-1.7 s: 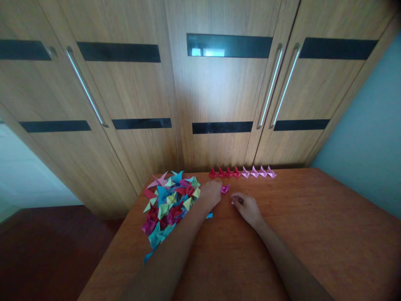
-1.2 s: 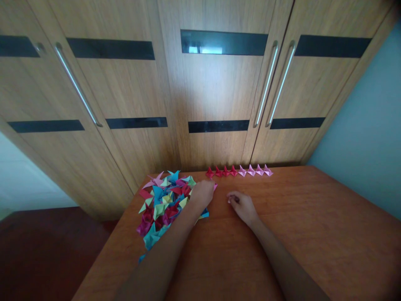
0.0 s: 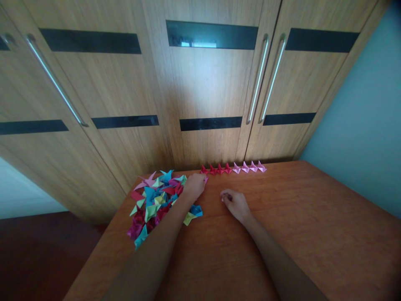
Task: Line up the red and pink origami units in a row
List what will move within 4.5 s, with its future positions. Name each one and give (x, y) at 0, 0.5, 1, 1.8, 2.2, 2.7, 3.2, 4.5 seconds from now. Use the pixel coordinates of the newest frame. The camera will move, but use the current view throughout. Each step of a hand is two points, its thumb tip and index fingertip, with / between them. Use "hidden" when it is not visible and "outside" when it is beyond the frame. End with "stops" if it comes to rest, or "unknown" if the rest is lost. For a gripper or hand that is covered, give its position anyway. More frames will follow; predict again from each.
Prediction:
magenta origami unit: (135, 231) (135, 231) (133, 236) (185, 204) (214, 204) (216, 185) (213, 179) hidden
left hand: (204, 180)/(204, 182) (184, 202)/(186, 195) (131, 244)/(133, 237) (174, 212)/(179, 208) (207, 208)/(213, 207) (213, 188)/(217, 190) (211, 180)/(212, 183) (213, 179)/(213, 180)

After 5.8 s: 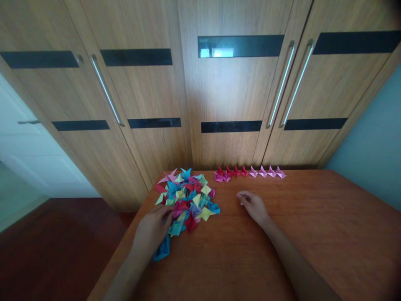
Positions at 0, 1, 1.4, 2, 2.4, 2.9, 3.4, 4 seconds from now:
magenta origami unit: (180, 208) (224, 213) (235, 204) (237, 181) (239, 178) stops
left hand: (172, 213)/(176, 210) (216, 216)/(222, 213) (229, 210)/(234, 209) (236, 180)/(235, 182) (238, 178)/(236, 180) (238, 176)/(237, 178) (219, 170)/(219, 171) (225, 177)/(223, 178)
right hand: (240, 196)/(237, 196) (227, 204)/(224, 207) (238, 195)/(232, 197) (247, 193)/(243, 190) stops

